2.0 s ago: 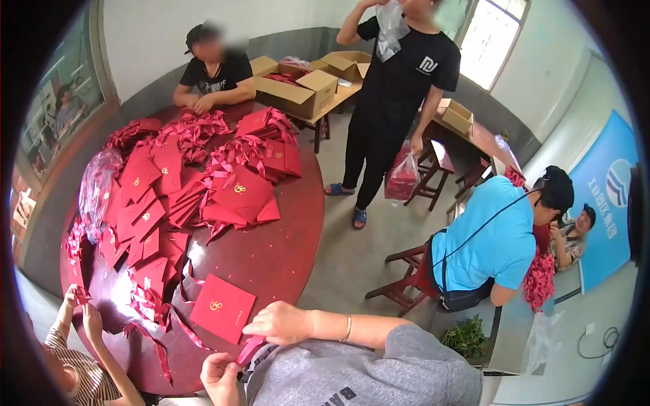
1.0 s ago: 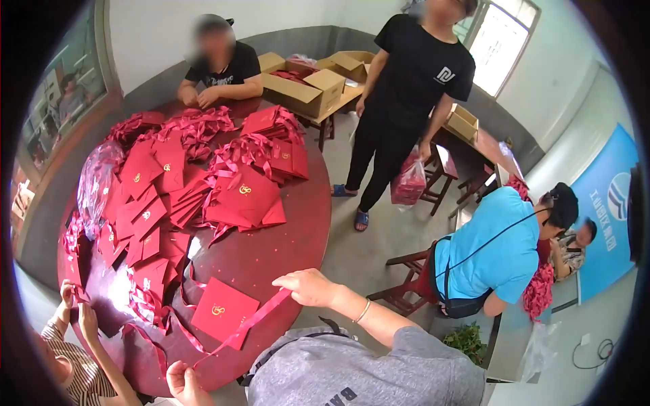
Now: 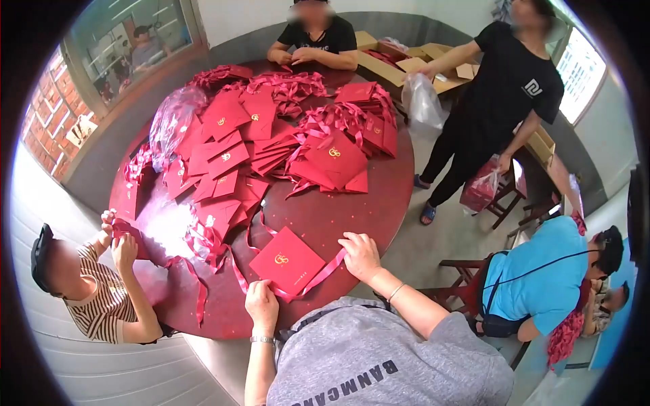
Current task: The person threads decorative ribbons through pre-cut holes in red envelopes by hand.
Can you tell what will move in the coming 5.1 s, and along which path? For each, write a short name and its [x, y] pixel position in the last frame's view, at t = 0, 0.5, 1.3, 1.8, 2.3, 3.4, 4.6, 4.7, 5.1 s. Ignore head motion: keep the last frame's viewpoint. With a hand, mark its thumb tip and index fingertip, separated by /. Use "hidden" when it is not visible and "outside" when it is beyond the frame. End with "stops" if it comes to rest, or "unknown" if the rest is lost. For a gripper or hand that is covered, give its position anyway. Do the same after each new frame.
pink satin ribbon: [315, 281] [317, 280] [341, 265] [375, 251] stops
left hand: [266, 288]/[268, 282] [266, 287]/[268, 283] [281, 294]/[277, 280] [236, 298]/[227, 287] [214, 292]/[206, 278] [115, 232]/[110, 220] [130, 242]/[132, 229] stops
right hand: [347, 254]/[342, 242] [347, 253]/[342, 241] [284, 293]/[275, 280] [384, 207]/[382, 201] [344, 226]/[343, 221] stops

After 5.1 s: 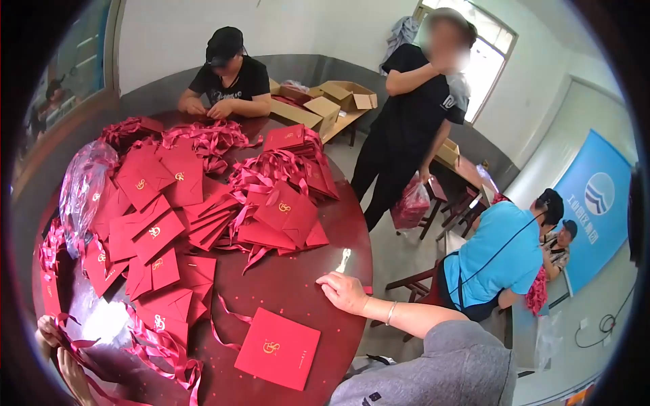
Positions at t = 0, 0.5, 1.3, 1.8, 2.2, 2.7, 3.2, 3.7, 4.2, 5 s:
left hand: [71, 359]/[66, 343] [66, 352]/[62, 340] [60, 344]/[53, 330] unknown
right hand: [324, 286]/[321, 282] [327, 288]/[324, 284] [297, 284]/[285, 281] [287, 276]/[279, 271] [285, 285]/[279, 281] [284, 284]/[278, 278] [283, 285]/[278, 280] [283, 284]/[278, 279] [284, 288]/[278, 283] [282, 282]/[276, 279]

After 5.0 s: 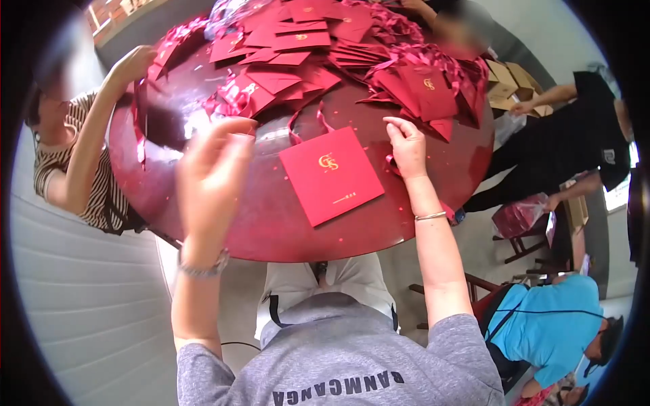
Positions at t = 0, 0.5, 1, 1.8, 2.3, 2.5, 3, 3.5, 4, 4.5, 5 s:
red paper gift bag with gold logo: [332, 176] [340, 177] [320, 172] [308, 176] [312, 182] [313, 184] [321, 178] [323, 181] [324, 184] stops
pink satin ribbon: [392, 164] [392, 164] [322, 118] [314, 123] [317, 127] [318, 128] [322, 140] [322, 145] stops
left hand: [244, 150]/[242, 132] [330, 147]/[318, 134] [318, 143]/[309, 130] [300, 141]/[302, 137] [302, 143]/[309, 142] [301, 146]/[310, 143] [307, 146]/[316, 143] [309, 147]/[316, 144] [305, 152]/[309, 144] [304, 152]/[309, 146] [310, 149]/[316, 143]
right hand: [388, 125]/[385, 119] [375, 129]/[373, 126] [330, 116]/[325, 113] [316, 119]/[311, 116] [317, 122]/[312, 118] [319, 122]/[314, 118] [322, 136]/[318, 126] [323, 141]/[323, 138] [320, 142]/[321, 140] [319, 144]/[315, 130] [321, 148]/[319, 136]

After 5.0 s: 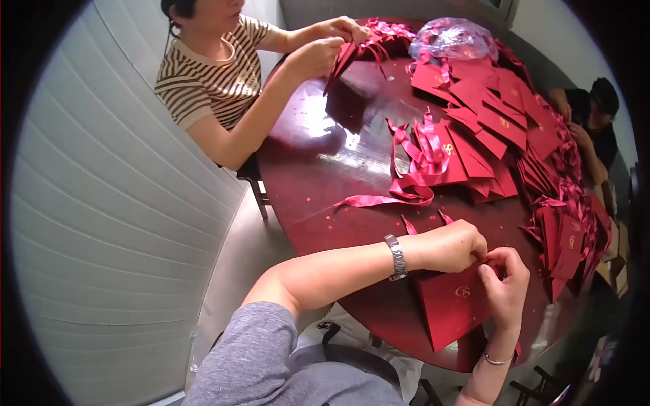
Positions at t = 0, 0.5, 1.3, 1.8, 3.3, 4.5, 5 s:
red paper gift bag with gold logo: [460, 299] [460, 295] [470, 279] [472, 274] [469, 290] [500, 298] [502, 286]
pink satin ribbon: [481, 261] [484, 262] [506, 261] [520, 284] [513, 273] [505, 276] [497, 259]
left hand: [474, 262]/[481, 259] [460, 218]/[462, 216] [460, 240]/[454, 230] [454, 230]/[449, 220] [473, 251]/[474, 255] [462, 254]/[465, 252] [471, 243]/[478, 239]
right hand: [483, 268]/[489, 257] [484, 268]/[490, 253] [504, 273]/[513, 248] [528, 346]/[534, 323] [478, 273]/[481, 268] [471, 271]/[474, 269] [479, 250]/[481, 250]

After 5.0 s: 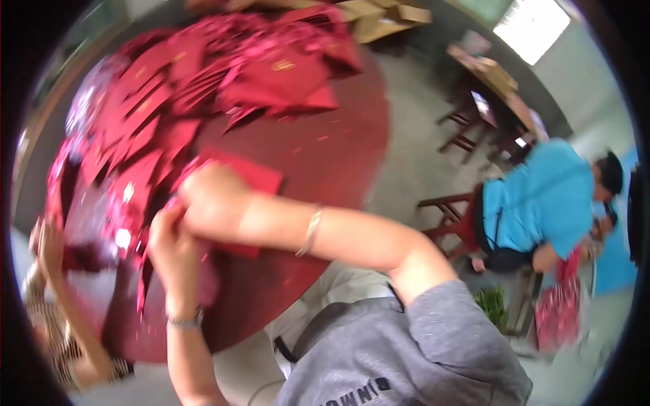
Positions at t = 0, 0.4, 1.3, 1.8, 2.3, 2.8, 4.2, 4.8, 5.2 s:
red paper gift bag with gold logo: [249, 188] [228, 234] [245, 248] [252, 253] [267, 247] [251, 246] [248, 253] [247, 255] [243, 246]
pink satin ribbon: [209, 193] [188, 200] [220, 229] [241, 222] [248, 215] [225, 210] [228, 224] [221, 232] [215, 221]
left hand: [182, 220]/[182, 210] [180, 206]/[183, 198] [156, 220]/[156, 213] [212, 219]/[211, 208] [238, 225]/[234, 216] [218, 218]/[217, 215] [192, 209]/[199, 199] [191, 234]/[195, 231] [198, 222]/[192, 203]
right hand: [189, 214]/[196, 207] [200, 206]/[193, 192] [224, 211]/[222, 206] [231, 190]/[234, 188] [232, 175]/[240, 172] [239, 206]/[235, 200] [228, 170]/[235, 169] [222, 221]/[222, 217] [219, 211]/[218, 207]

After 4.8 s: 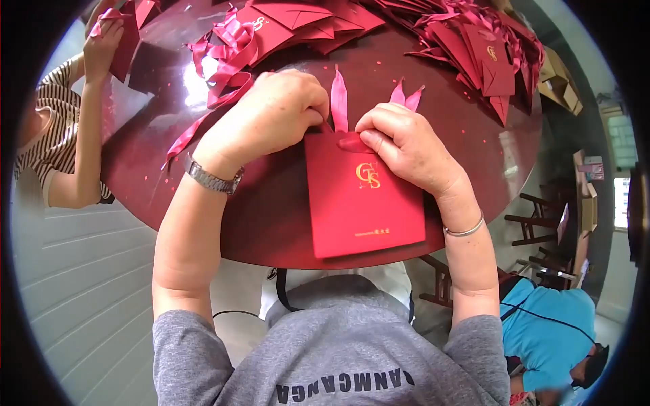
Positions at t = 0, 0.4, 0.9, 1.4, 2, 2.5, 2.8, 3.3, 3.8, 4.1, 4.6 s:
red paper gift bag with gold logo: [366, 191] [382, 185] [381, 107] [491, 64] [493, 77] stops
pink satin ribbon: [351, 143] [368, 131] [346, 61] [474, 29] hidden hidden hidden hidden hidden hidden hidden
pink satin ribbon: [197, 125] [197, 125] [197, 125] [197, 125] [197, 125] [243, 104] [291, 90] [327, 112] [324, 176] [322, 178] hidden
red paper gift bag with gold logo: [266, 32] [266, 32] [266, 32] [266, 32] [266, 32] [266, 32] [266, 32] [374, 35] [312, 38] outside [359, 156]
red paper gift bag with gold logo: hidden hidden hidden hidden hidden hidden hidden hidden [393, 32] [365, 34] [365, 34]
left hand: [315, 118]/[319, 117] [352, 115]/[356, 90] [346, 83]/[332, 45] [330, 75]/[331, 51] [354, 122]/[378, 108] [327, 95]/[334, 80] [339, 140]/[329, 120] [359, 157]/[366, 156] [282, 29]/[290, 21] [168, 18]/[177, 4] [316, 113]/[350, 72]
right hand: [364, 134]/[365, 130] [380, 124]/[385, 120] [427, 101]/[430, 73] [490, 71]/[500, 62] [336, 76]/[324, 45] [317, 101]/[309, 86] [304, 44]/[289, 4] [401, 68]/[395, 47] [347, 94]/[332, 46] [342, 161]/[327, 137] [429, 129]/[426, 120]

